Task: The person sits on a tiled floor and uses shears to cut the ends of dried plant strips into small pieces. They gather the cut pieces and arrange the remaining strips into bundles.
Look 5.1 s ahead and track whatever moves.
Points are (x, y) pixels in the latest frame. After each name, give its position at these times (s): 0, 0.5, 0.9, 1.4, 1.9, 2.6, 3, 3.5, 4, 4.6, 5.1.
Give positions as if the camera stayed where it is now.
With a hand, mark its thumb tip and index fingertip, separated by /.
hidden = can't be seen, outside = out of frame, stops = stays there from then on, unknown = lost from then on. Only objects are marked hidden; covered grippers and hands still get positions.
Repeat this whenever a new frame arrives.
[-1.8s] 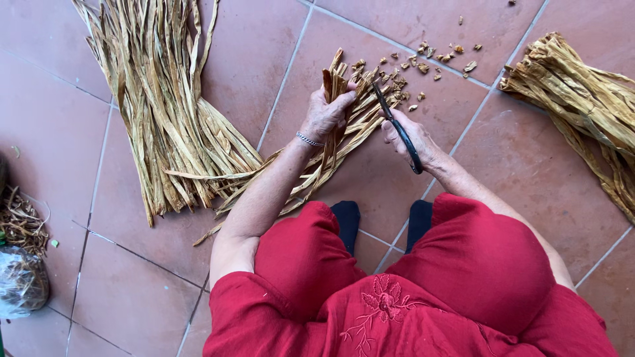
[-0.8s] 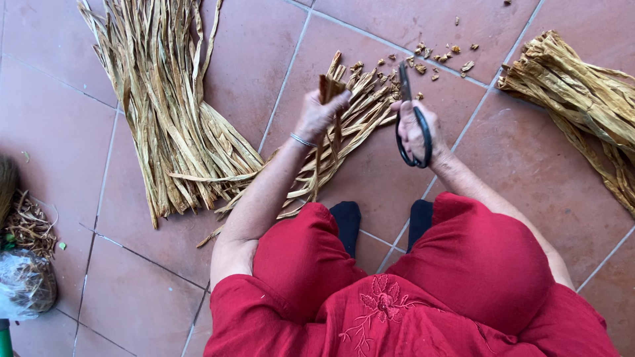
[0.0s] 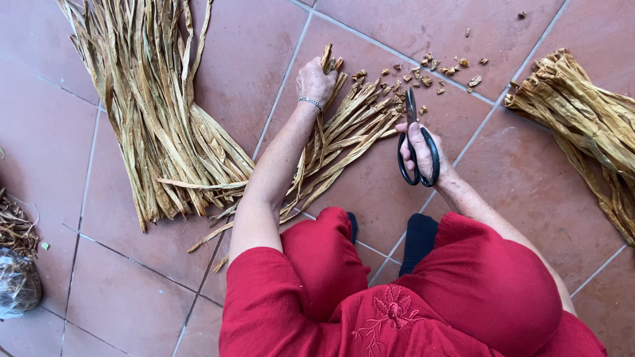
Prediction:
black-handled shears: (415, 134) (391, 130) (389, 136) (389, 136) (422, 115) (411, 123) (396, 131) (394, 135) (417, 114) (396, 147) (407, 132)
small bunch of dried plant strips: (323, 87) (337, 113) (339, 119) (340, 120) (342, 113) (346, 107) (344, 114) (346, 119) (343, 117) (350, 99) (353, 104)
left hand: (335, 72)/(328, 66) (355, 95)/(353, 97) (358, 101)/(355, 106) (362, 102)/(357, 109) (358, 94)/(357, 90) (359, 104)/(355, 100) (364, 98)/(362, 101) (364, 100)/(363, 106) (359, 99)/(359, 104) (365, 90)/(362, 84) (372, 97)/(368, 91)
right hand: (413, 124)/(398, 131) (376, 131)/(382, 109) (374, 133)/(378, 112) (374, 133)/(378, 118) (413, 109)/(407, 119) (402, 120)/(395, 120) (383, 129)/(380, 115) (379, 130)/(379, 124) (418, 101)/(397, 115) (386, 134)/(380, 145) (396, 126)/(392, 121)

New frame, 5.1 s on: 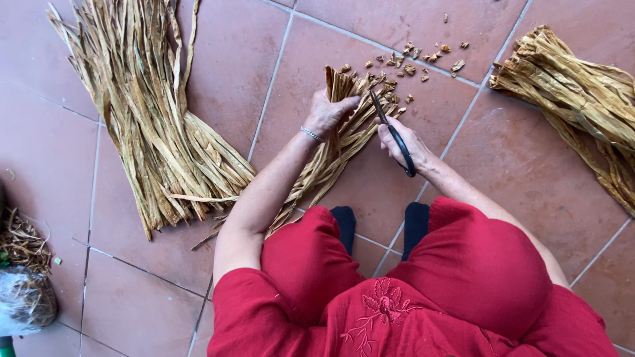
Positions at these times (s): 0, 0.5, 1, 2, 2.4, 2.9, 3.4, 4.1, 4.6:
black-handled shears: (393, 132) (388, 134) (396, 125) (395, 133) (384, 130) (382, 129) (383, 130) (384, 124) (406, 116)
small bunch of dried plant strips: (338, 109) (335, 121) (307, 108) (336, 102) (329, 117) (325, 121) (327, 123) (328, 125) (325, 102)
left hand: (356, 100)/(352, 95) (354, 109)/(352, 109) (326, 90)/(322, 85) (351, 94)/(346, 81) (347, 101)/(343, 93) (347, 103)/(339, 99) (343, 104)/(340, 99) (345, 110)/(342, 104) (337, 89)/(332, 90)
right hand: (381, 127)/(378, 122) (375, 128)/(377, 130) (380, 121)/(389, 130) (381, 132)/(383, 133) (371, 129)/(371, 115) (367, 130)/(367, 115) (368, 128)/(368, 123) (375, 119)/(371, 120) (400, 106)/(390, 115)

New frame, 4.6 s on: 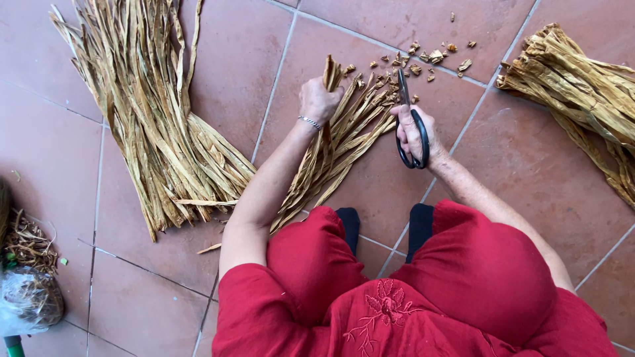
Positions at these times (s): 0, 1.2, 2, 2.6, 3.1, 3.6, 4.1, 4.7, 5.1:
black-handled shears: (409, 117) (381, 134) (389, 123) (422, 135) (410, 126) (407, 126) (394, 128) (414, 133) (403, 129)
small bunch of dried plant strips: (327, 102) (331, 126) (331, 130) (337, 123) (336, 123) (337, 121) (331, 128) (319, 121) (325, 126)
left hand: (339, 89)/(335, 90) (350, 107)/(347, 105) (349, 111)/(348, 110) (357, 111)/(355, 93) (357, 114)/(352, 103) (358, 104)/(356, 97) (351, 110)/(349, 107) (340, 101)/(335, 99) (346, 110)/(342, 106)
right hand: (403, 107)/(393, 116) (368, 133)/(370, 118) (383, 115)/(376, 120) (410, 124)/(410, 140) (394, 124)/(406, 129) (393, 125)/(389, 123) (380, 127)/(378, 119) (401, 121)/(396, 134) (392, 114)/(387, 132)

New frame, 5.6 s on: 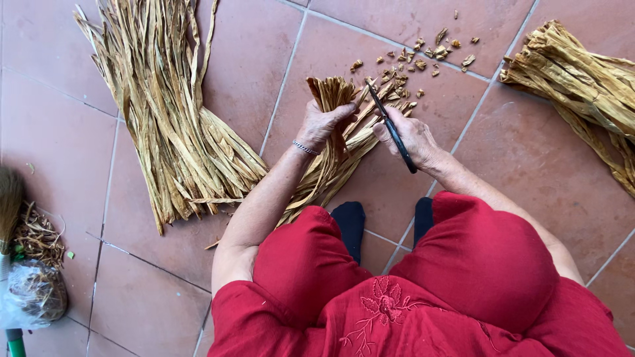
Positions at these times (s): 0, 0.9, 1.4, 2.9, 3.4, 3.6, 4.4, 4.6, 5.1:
black-handled shears: (391, 126) (422, 119) (410, 147) (397, 128) (415, 161) (414, 155) (397, 129) (393, 130) (401, 119)
small bunch of dried plant strips: (333, 122) (324, 115) (321, 113) (339, 126) (321, 113) (320, 115) (334, 122) stops
left hand: (351, 106)/(350, 101) (339, 95)/(339, 92) (339, 97)/(338, 96) (359, 116)/(356, 109) (340, 100)/(334, 95) (338, 101)/(332, 97) (354, 110)/(350, 103) stops
right hand: (376, 127)/(379, 111) (414, 107)/(404, 121) (407, 131)/(392, 149) (386, 127)/(384, 124) (403, 147)/(397, 160) (406, 145)/(400, 161) (386, 131)/(379, 121) (381, 132)/(375, 117) (395, 114)/(387, 117)

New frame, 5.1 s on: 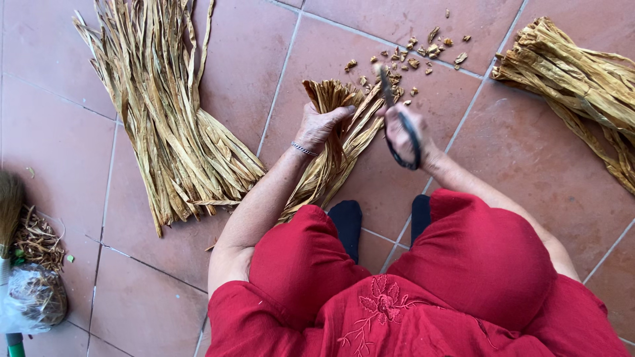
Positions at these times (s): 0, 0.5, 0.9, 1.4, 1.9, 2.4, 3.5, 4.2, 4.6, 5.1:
black-handled shears: (397, 117) (404, 120) (404, 109) (388, 127) (386, 125) (421, 88) (392, 129) (387, 122) stops
small bunch of dried plant strips: (331, 125) (324, 115) (326, 120) (327, 121) (328, 121) (322, 117) (319, 117) (325, 121) (327, 120) (332, 121)
left hand: (350, 107)/(347, 103) (345, 101)/(338, 97) (345, 104)/(342, 103) (343, 103)/(341, 96) (344, 103)/(342, 98) (336, 98)/(334, 90) (337, 102)/(333, 94) (339, 101)/(336, 95) (342, 102)/(339, 95) (349, 105)/(345, 96)
right hand: (390, 112)/(383, 115) (394, 104)/(391, 123) (385, 100)/(399, 116) (376, 127)/(369, 119) (371, 125)/(370, 110) (412, 84)/(405, 96) (379, 110)/(378, 132) (377, 124)/(369, 111) (369, 128)/(372, 104) (371, 124)/(371, 115)

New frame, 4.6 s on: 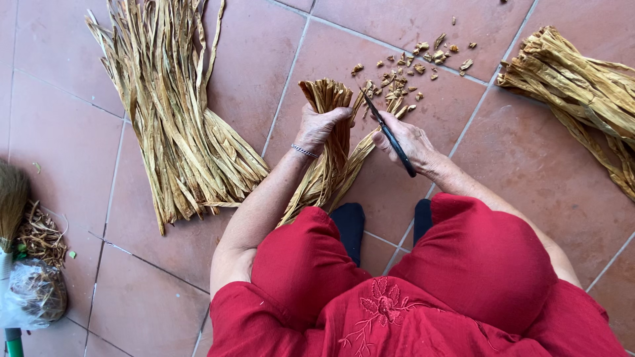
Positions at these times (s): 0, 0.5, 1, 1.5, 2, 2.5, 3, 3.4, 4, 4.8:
black-handled shears: (388, 132) (389, 133) (429, 105) (382, 126) (390, 117) (391, 126) (390, 128) (428, 95) (378, 123) (401, 110)
left hand: (347, 109)/(345, 103) (354, 113)/(351, 104) (347, 114)/(343, 100) (352, 118)/(350, 109) (359, 117)/(357, 108) (349, 113)/(347, 106) (352, 113)/(348, 106) (342, 110)/(340, 99) (353, 118)/(348, 109) (356, 104)/(356, 88)
right hand: (373, 136)/(377, 113) (375, 132)/(375, 123) (412, 103)/(415, 107) (379, 130)/(390, 121) (363, 132)/(379, 114) (384, 123)/(372, 116) (375, 127)/(375, 116) (408, 97)/(416, 97) (373, 127)/(387, 118) (369, 129)/(382, 106)

